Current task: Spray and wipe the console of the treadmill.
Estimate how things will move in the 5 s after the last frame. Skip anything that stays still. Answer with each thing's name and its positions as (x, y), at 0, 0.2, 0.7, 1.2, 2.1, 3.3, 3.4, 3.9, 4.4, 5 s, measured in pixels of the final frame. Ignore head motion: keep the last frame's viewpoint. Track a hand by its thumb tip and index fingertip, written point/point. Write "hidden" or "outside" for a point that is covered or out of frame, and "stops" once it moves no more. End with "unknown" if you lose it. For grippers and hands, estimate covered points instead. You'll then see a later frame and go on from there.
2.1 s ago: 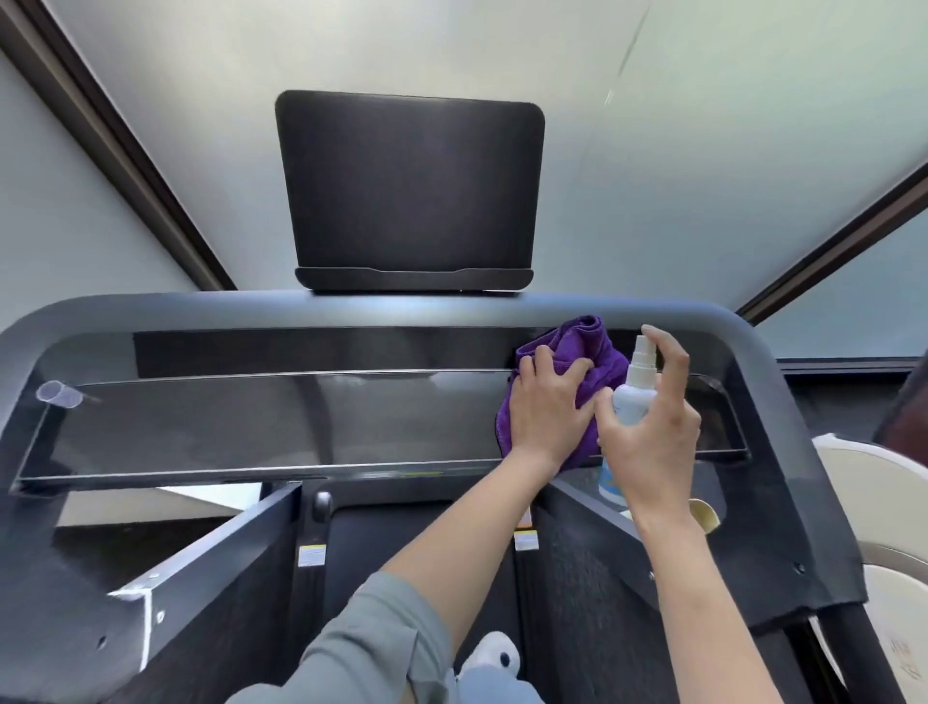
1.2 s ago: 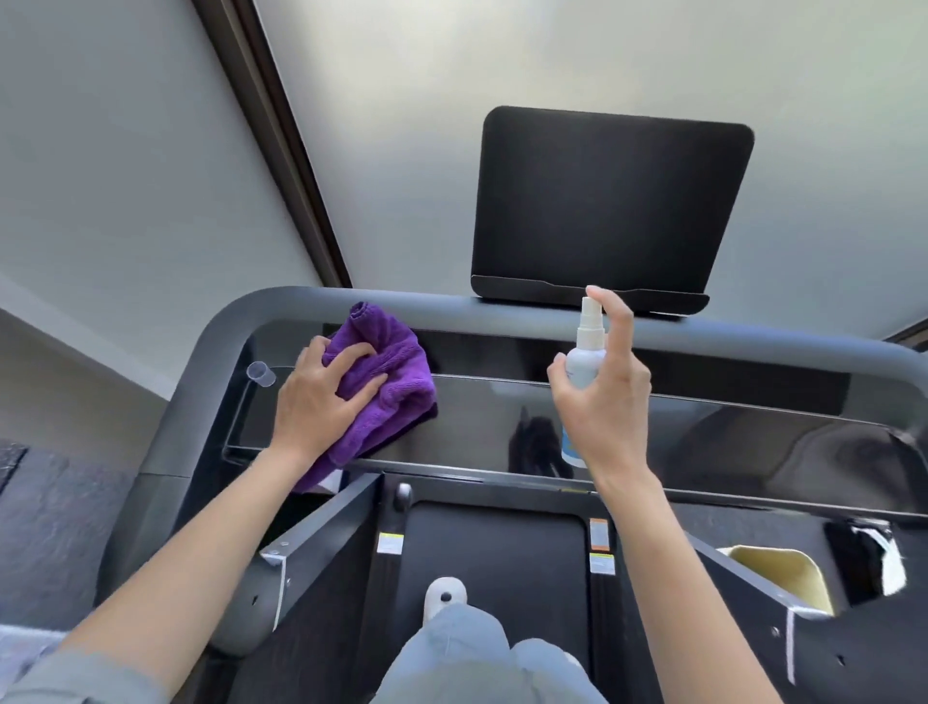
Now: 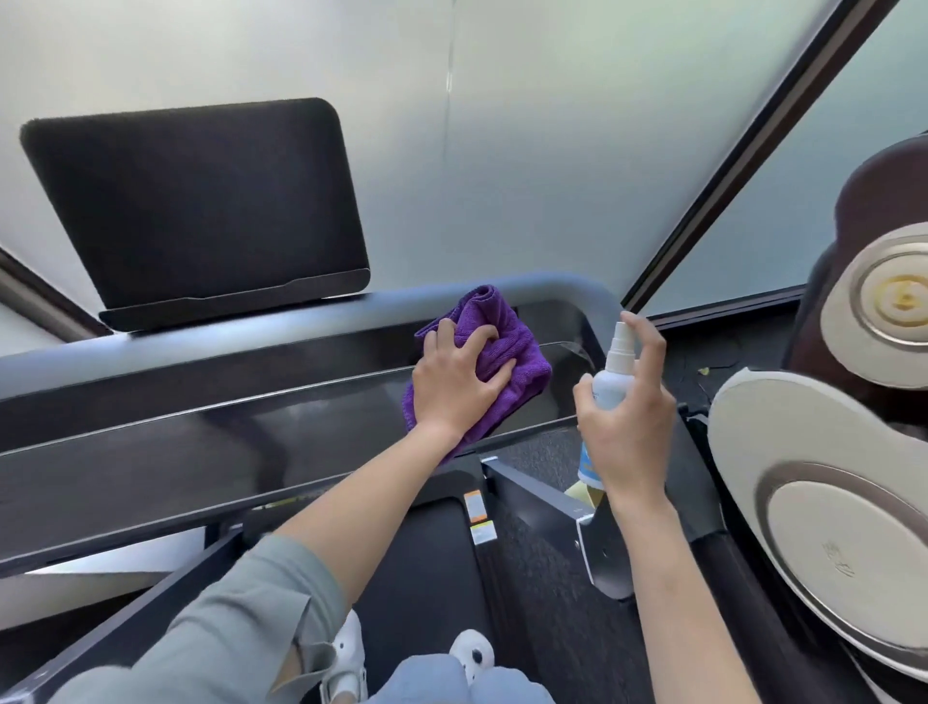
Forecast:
purple microfiber cloth: (486, 363) (546, 359) (546, 406) (500, 401) (547, 384) (545, 406) (546, 368) (625, 345) (627, 362) (653, 400)
small spray bottle with blue label: (609, 404) (675, 429) (726, 455) (717, 468) (764, 563) (728, 483) (734, 480) (789, 511) (825, 538) (856, 565)
left hand: (510, 363)/(491, 342) (569, 356)/(546, 336) (562, 382)/(548, 373) (515, 368)/(505, 355) (571, 369)/(550, 350) (570, 388)/(564, 374) (566, 342)/(561, 330) (681, 363)/(655, 353) (690, 354)/(659, 335) (699, 377)/(676, 370)
right hand: (591, 378)/(620, 321) (652, 398)/(694, 344) (708, 429)/(751, 366) (714, 446)/(759, 394) (750, 524)/(819, 479) (712, 453)/(770, 398) (718, 448)/(778, 391) (768, 475)/(838, 427) (810, 499)/(887, 452) (837, 526)/(925, 484)

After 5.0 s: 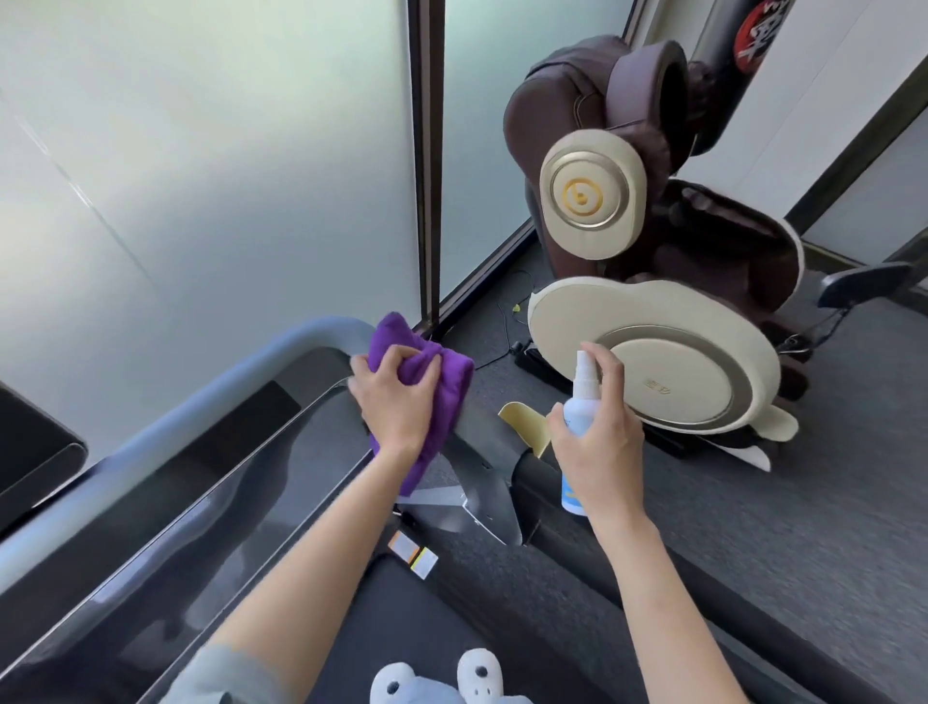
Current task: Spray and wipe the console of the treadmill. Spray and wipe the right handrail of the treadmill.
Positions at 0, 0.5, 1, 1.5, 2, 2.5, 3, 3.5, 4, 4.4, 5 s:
purple microfiber cloth: (420, 392) (470, 421) (447, 400) (449, 474) (443, 564) (537, 642) (582, 620) (589, 618) (586, 604) (543, 514) (588, 499)
small spray bottle with blue label: (580, 428) (563, 424) (614, 485) (653, 608) (749, 669) outside outside outside outside outside (846, 698)
left hand: (439, 354)/(423, 357) (504, 403)/(484, 403) (508, 404)/(475, 397) (475, 448)/(461, 445) (463, 525)/(444, 524) (556, 593)/(536, 589) (609, 579)/(589, 575) (619, 578)/(599, 575) (618, 571)/(595, 563) (575, 490)/(555, 482) (648, 506)/(623, 504)
right hand: (560, 408)/(580, 349) (543, 406)/(562, 347) (592, 463)/(618, 405) (639, 577)/(674, 519) (731, 639)/(782, 585) outside/(924, 670) outside outside outside outside/(899, 677) (821, 657)/(872, 601)

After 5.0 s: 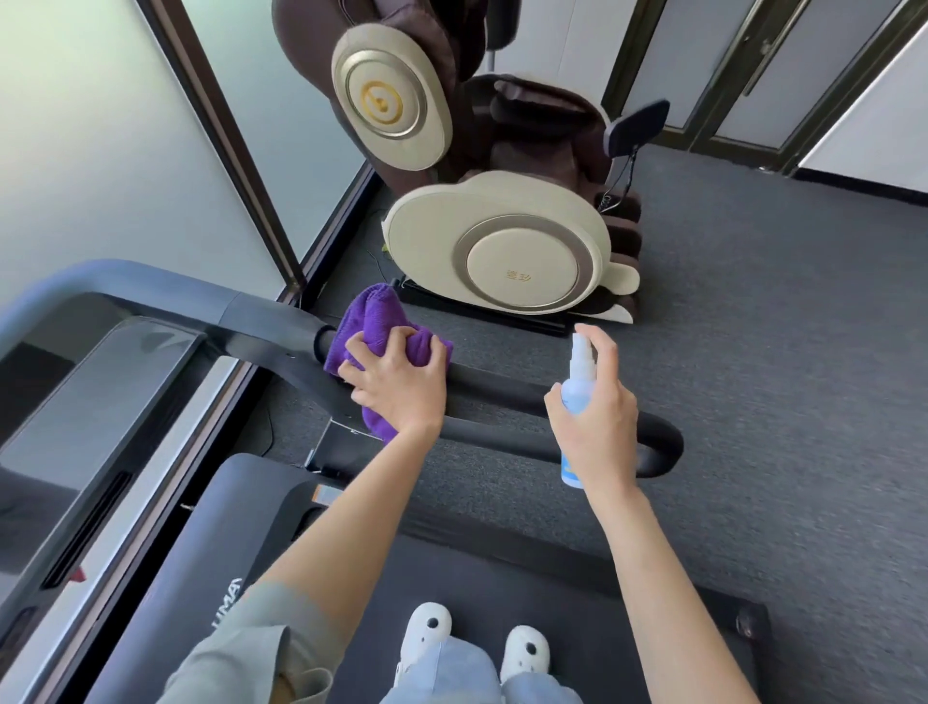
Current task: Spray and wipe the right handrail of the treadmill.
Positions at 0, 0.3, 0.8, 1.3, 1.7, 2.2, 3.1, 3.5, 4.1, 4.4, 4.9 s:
purple microfiber cloth: (386, 348) (407, 360) (496, 389) (378, 364) (368, 351) (472, 372) (490, 380) (364, 345) (426, 373) (510, 395) (588, 415)
small spray bottle with blue label: (577, 406) (591, 396) (672, 379) (619, 332) (573, 306) (599, 331) (598, 332) (544, 340) (572, 343) (612, 345) (619, 354)
left hand: (436, 335)/(419, 344) (436, 329)/(416, 333) (511, 358)/(486, 368) (387, 322)/(350, 340) (384, 325)/(342, 332) (493, 354)/(451, 360) (494, 338)/(460, 354) (383, 315)/(339, 323) (442, 346)/(390, 354) (525, 364)/(481, 376) (595, 376)/(555, 390)
right hand: (561, 387)/(578, 329) (572, 378)/(584, 320) (648, 372)/(641, 317) (597, 328)/(585, 276) (549, 306)/(533, 258) (590, 336)/(578, 304) (585, 340)/(576, 308) (527, 347)/(512, 314) (555, 350)/(544, 316) (593, 354)/(593, 316) (601, 368)/(604, 331)

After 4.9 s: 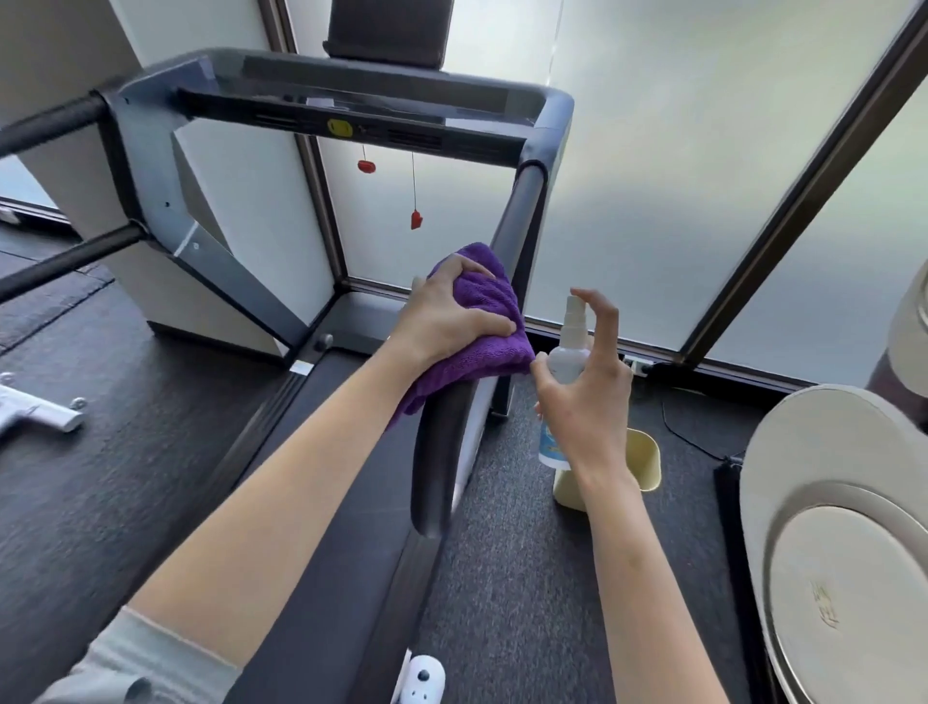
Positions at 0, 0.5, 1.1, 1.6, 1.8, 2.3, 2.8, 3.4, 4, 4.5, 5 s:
purple microfiber cloth: (468, 327) (469, 317) (463, 358) (418, 484) (436, 429) (476, 319) (517, 227) (515, 210) (512, 222) (499, 250) (475, 306)
small spray bottle with blue label: (566, 380) (586, 404) (577, 474) (575, 517) (576, 510) (566, 411) (572, 320) (576, 305) (584, 307) (588, 329) (568, 387)
left hand: (517, 324)/(491, 276) (519, 319)/(487, 271) (512, 343)/(477, 299) (466, 486)/(403, 449) (492, 436)/(430, 390) (522, 297)/(476, 258) (544, 211)/(514, 182) (540, 177)/(523, 196) (539, 193)/(530, 201) (528, 217)/(513, 234) (511, 274)/(505, 286)
right hand: (540, 356)/(572, 293) (564, 376)/(595, 315) (547, 438)/(580, 375) (541, 476)/(578, 413) (543, 468)/(580, 408) (540, 384)/(574, 320) (553, 301)/(579, 242) (558, 288)/(586, 233) (566, 287)/(595, 230) (566, 304)/(601, 246) (543, 357)/(580, 293)

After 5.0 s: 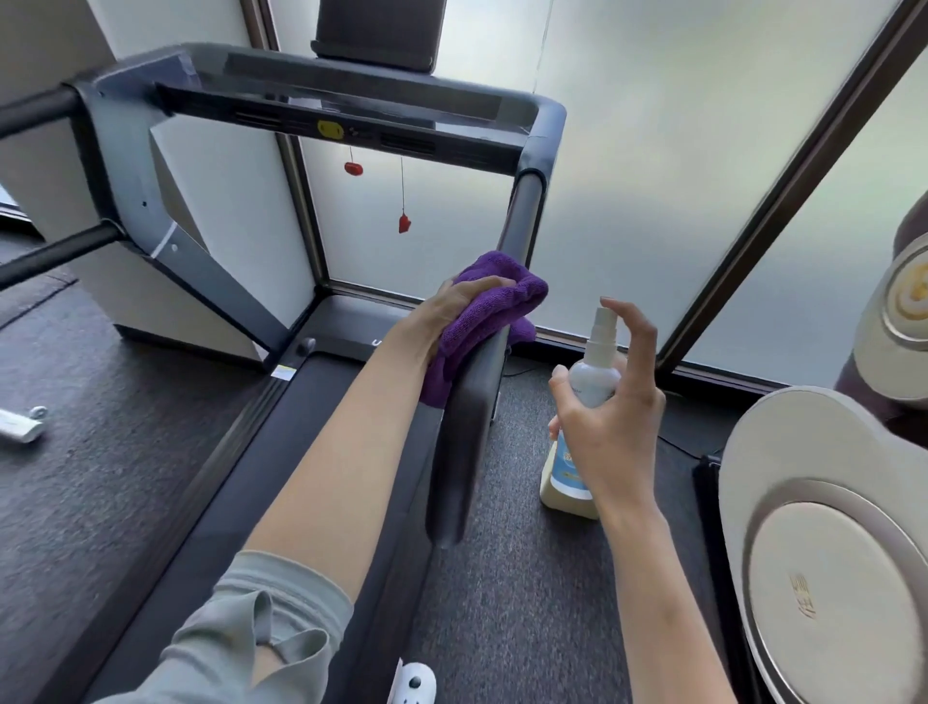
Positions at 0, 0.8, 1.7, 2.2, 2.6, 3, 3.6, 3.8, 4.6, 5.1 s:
purple microfiber cloth: (481, 316) (441, 484) (433, 546) (456, 542) (462, 526) (489, 542) (536, 493) (547, 464) (472, 419) (466, 437)
small spray bottle with blue label: (587, 401) (578, 535) (573, 480) (657, 441) (588, 396) (549, 393) (561, 335) (562, 331) (548, 332) (539, 331)
left hand: (521, 286)/(511, 296) (478, 472)/(418, 421) (471, 531)/(401, 522) (452, 510)/(404, 571) (454, 509)/(419, 573) (483, 528)/(449, 592) (530, 484)/(508, 538) (540, 449)/(513, 493) (476, 374)/(462, 407) (480, 387)/(444, 427)
right hand: (559, 370)/(600, 307) (544, 493)/(584, 432) (539, 455)/(562, 393) (620, 438)/(619, 384) (561, 394)/(550, 350) (535, 392)/(506, 363) (545, 337)/(528, 307) (545, 335)/(527, 301) (532, 336)/(512, 302) (524, 333)/(502, 300)

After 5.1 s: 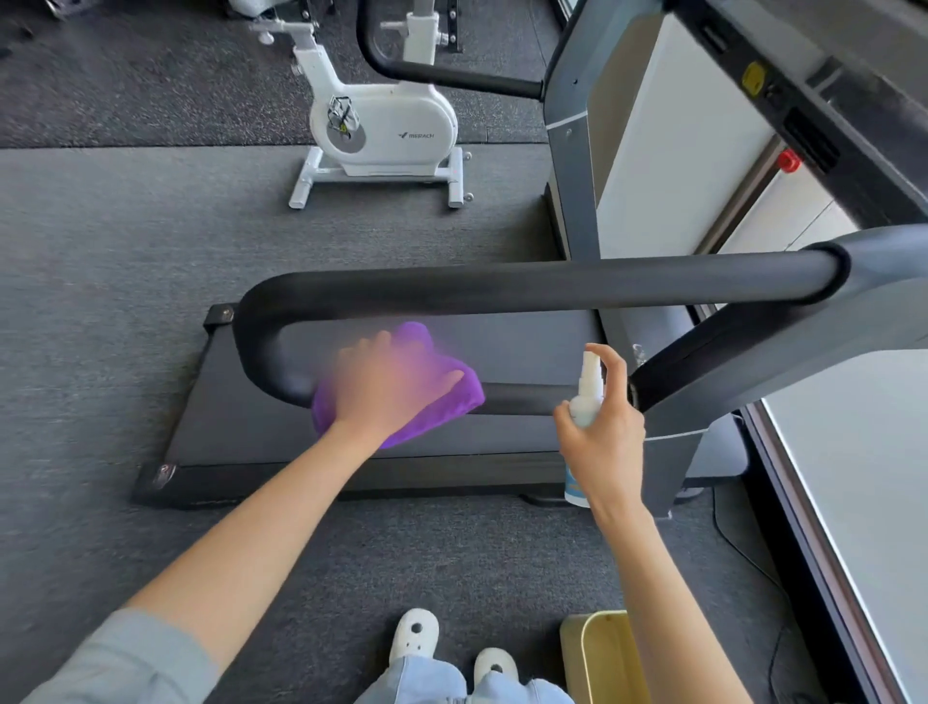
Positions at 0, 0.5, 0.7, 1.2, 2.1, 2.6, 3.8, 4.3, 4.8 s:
purple microfiber cloth: (402, 385) (551, 394) (512, 392) (504, 392) (361, 391) (554, 397) (250, 341) (335, 406) (424, 400)
small spray bottle with blue label: (584, 425) (641, 453) (635, 447) (659, 467) (545, 447) (658, 522) (556, 482) (561, 487) (609, 504)
left hand: (458, 375)/(417, 367) (607, 391)/(562, 371) (564, 395)/(523, 370) (567, 406)/(529, 369) (418, 398)/(377, 374) (601, 425)/(597, 364) (300, 345)/(219, 300) (314, 375)/(274, 391) (379, 380)/(389, 393)
right hand: (570, 407)/(587, 350) (624, 423)/(651, 379) (619, 425)/(644, 372) (644, 443)/(674, 391) (528, 425)/(543, 367) (635, 491)/(665, 431) (529, 458)/(547, 399) (538, 465)/(548, 407) (581, 481)/(596, 425)

